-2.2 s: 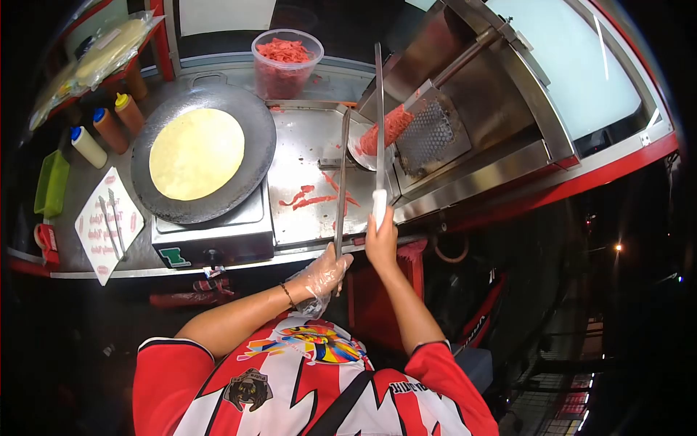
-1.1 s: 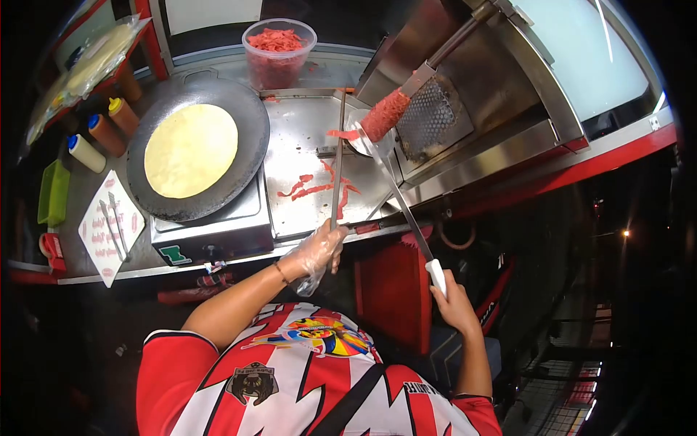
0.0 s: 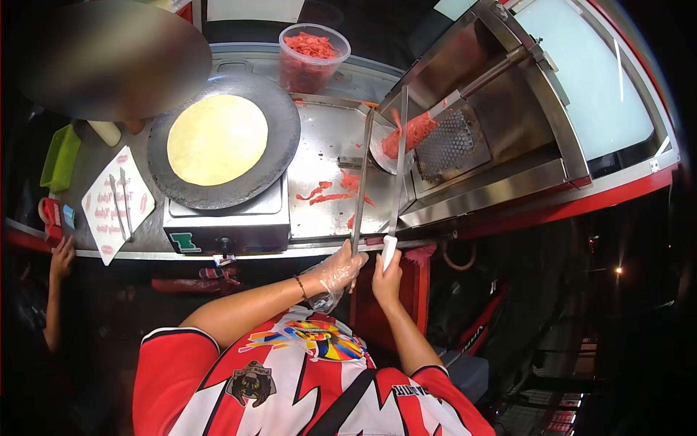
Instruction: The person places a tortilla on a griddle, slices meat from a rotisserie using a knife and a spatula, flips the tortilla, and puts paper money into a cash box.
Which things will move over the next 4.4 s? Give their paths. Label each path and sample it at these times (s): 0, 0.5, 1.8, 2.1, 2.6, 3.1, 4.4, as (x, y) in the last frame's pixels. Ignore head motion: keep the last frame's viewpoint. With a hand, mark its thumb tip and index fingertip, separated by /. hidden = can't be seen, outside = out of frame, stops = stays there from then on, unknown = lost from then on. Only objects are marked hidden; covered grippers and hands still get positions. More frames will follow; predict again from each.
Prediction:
long white-handled knife: (399, 180) (400, 179) (409, 140) (400, 171) (394, 161) (413, 229) (402, 166)
left hand: (365, 255)/(354, 258) (369, 244)/(359, 247) (363, 264)/(353, 265) (363, 252)/(353, 254) (368, 238)/(359, 241) (347, 254)/(339, 258) (361, 256)/(350, 259)
right hand: (380, 250)/(389, 241) (396, 255)/(405, 248) (385, 216)/(393, 210) (384, 247)/(393, 237) (394, 235)/(404, 228) (427, 310)/(430, 300) (376, 245)/(385, 237)

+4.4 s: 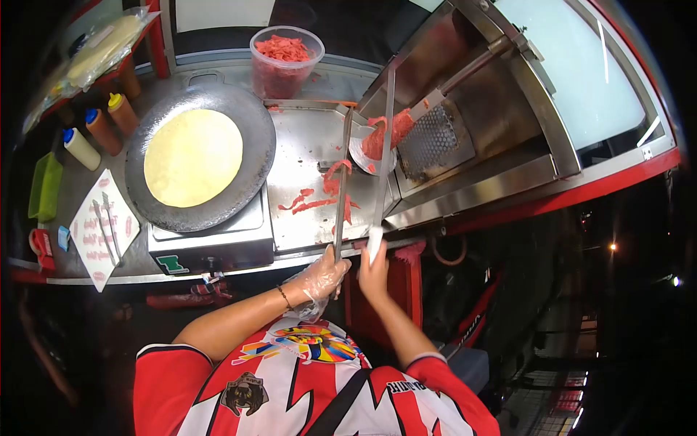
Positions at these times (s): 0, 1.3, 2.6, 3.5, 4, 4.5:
long white-handled knife: (384, 167) (408, 169) (382, 182) (390, 167) (381, 173) (411, 231)
long narrow metal spatula: (342, 193) (341, 203) (346, 183) (343, 209) (345, 193) (345, 184)
left hand: (348, 264)/(338, 267) (347, 275)/(339, 277) (355, 249)/(347, 248) (351, 282)/(343, 279) (354, 262)/(344, 259) (351, 245)/(344, 246)
right hand: (364, 249)/(372, 241) (400, 267)/(405, 263) (390, 259)/(398, 255) (365, 250)/(371, 241) (372, 251)/(380, 242) (435, 307)/(439, 297)

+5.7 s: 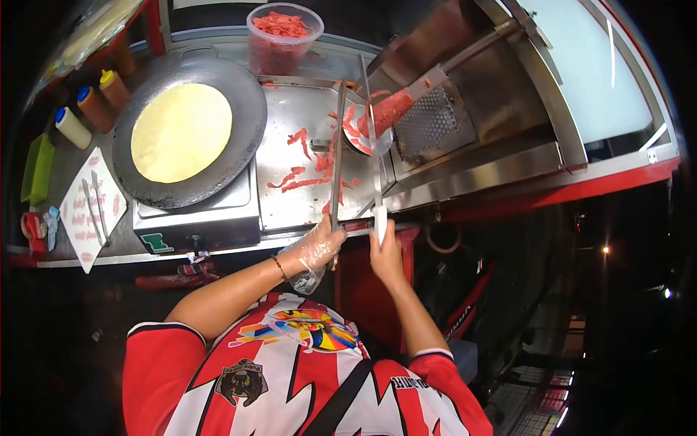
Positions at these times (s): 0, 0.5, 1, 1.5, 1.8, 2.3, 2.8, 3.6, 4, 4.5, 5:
long white-handled knife: (374, 153) (392, 220) (408, 107) (385, 122) (375, 130) (404, 178) (392, 134) (375, 182) (393, 210) (408, 100) (388, 119)
long narrow metal spatula: (338, 166) (335, 163) (333, 190) (334, 179) (337, 169) (330, 177) (332, 184) (336, 158) (338, 152) (332, 184) (334, 178)
left hand: (342, 233)/(336, 231) (334, 230)/(328, 233) (335, 269)/(327, 266) (340, 257)/(329, 255) (344, 243)/(335, 240) (328, 257)/(321, 253) (332, 266)/(325, 261) (340, 225)/(331, 224) (340, 214)/(331, 217) (332, 263)/(326, 260) (336, 255)/(328, 251)
right hand: (371, 233)/(380, 225) (409, 300)/(412, 291) (383, 190)/(390, 183) (361, 207)/(369, 201) (363, 210)/(372, 208) (411, 275)/(416, 268) (356, 217)/(364, 209) (372, 252)/(381, 243) (407, 293)/(414, 283) (378, 179)/(386, 175) (358, 203)/(365, 199)

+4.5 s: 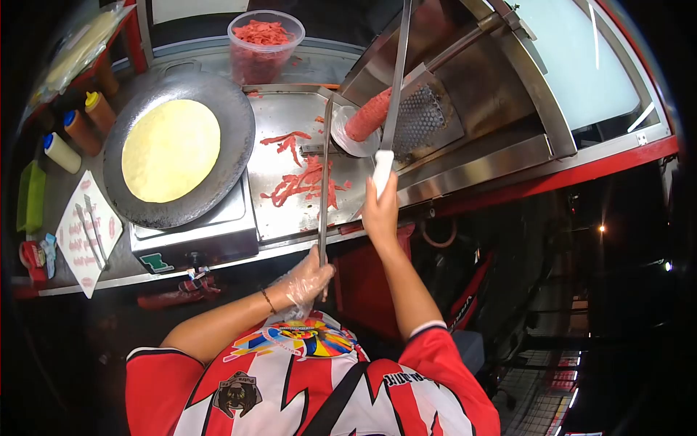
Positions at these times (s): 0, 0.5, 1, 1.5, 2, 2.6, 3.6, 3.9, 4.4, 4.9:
long white-handled knife: (394, 100) (375, 121) (363, 178) (388, 208) (396, 106) (370, 152) (374, 184) (397, 180) (376, 142) (366, 162)
long narrow metal spatula: (325, 190) (326, 184) (329, 164) (327, 162) (326, 193) (326, 180) (329, 162) (321, 181) (327, 192) (327, 176)
left hand: (332, 268)/(325, 265) (335, 259)/(326, 257) (337, 230)/(328, 231) (334, 223)/(328, 226) (335, 275)/(328, 271) (335, 257)/(327, 253) (338, 221)/(331, 224) (326, 251)/(320, 252) (338, 268)/(330, 265) (338, 252)/(327, 248)
right hand: (370, 181)/(378, 177) (352, 206)/(359, 201) (365, 253)/(373, 243) (412, 284)/(418, 277) (373, 189)/(382, 186) (351, 238)/(359, 228) (393, 266)/(401, 258) (418, 278)/(420, 271) (351, 228)/(358, 218) (359, 242)/(367, 232)

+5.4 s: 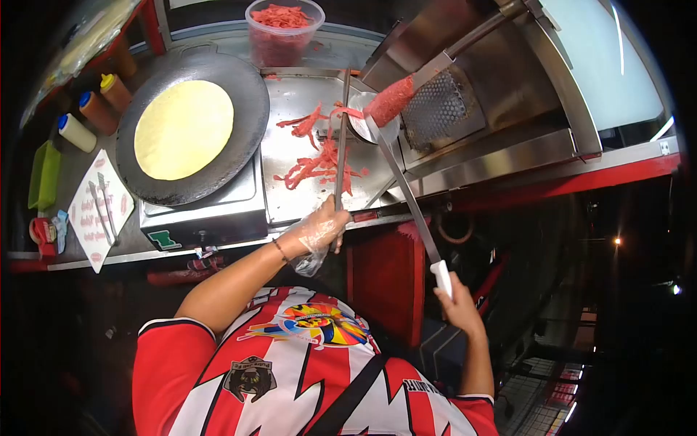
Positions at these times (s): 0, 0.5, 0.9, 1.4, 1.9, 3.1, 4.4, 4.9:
long white-handled knife: (411, 204) (412, 87) (397, 100) (380, 156) (405, 202) (402, 107) (408, 204) (420, 130)
long narrow metal spatula: (342, 150) (342, 184) (342, 178) (342, 159) (340, 152) (336, 179) (341, 149) (340, 175)
left hand: (346, 214)/(337, 216) (348, 270)/(342, 263) (348, 259)/(342, 253) (348, 235)/(339, 231) (344, 211)/(336, 213) (335, 264)/(328, 255) (344, 220)/(335, 215) (340, 260)/(336, 252)
right hand: (436, 291)/(440, 282) (380, 165)/(389, 164) (371, 190)/(379, 186) (374, 237)/(383, 227) (422, 290)/(428, 279) (367, 191)/(377, 189) (426, 289)/(434, 279) (392, 227)/(398, 226)

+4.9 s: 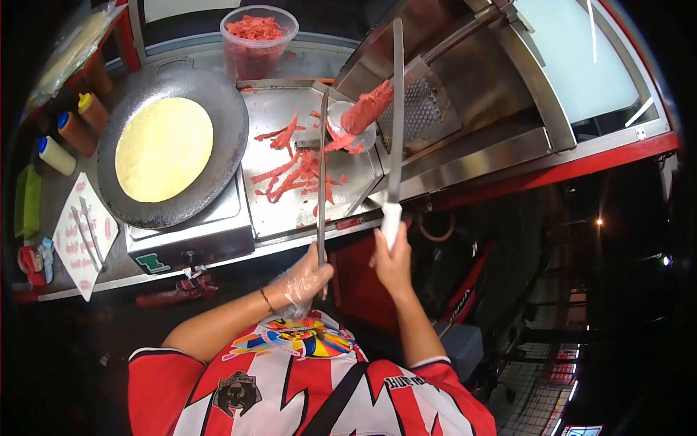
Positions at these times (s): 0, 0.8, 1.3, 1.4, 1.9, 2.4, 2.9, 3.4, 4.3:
long white-handled knife: (397, 136) (371, 165) (364, 134) (361, 143) (368, 182) (377, 209) (384, 96) (365, 131) (384, 192)
long narrow metal spatula: (322, 185) (322, 180) (322, 176) (322, 172) (322, 161) (320, 164) (321, 189) (321, 173) (319, 167)
left hand: (329, 269)/(324, 261) (330, 263)/(324, 254) (334, 256)/(323, 245) (333, 251)/(321, 240) (333, 233)/(313, 210) (325, 236)/(317, 232) (328, 275)/(322, 266) (330, 253)/(322, 247) (322, 238)/(314, 233)
right hand: (377, 232)/(383, 230) (347, 251)/(355, 241) (353, 218)/(361, 216) (354, 225)/(362, 221) (379, 260)/(388, 254) (397, 289)/(402, 283) (363, 180)/(370, 177) (350, 217)/(357, 211) (414, 274)/(419, 267)

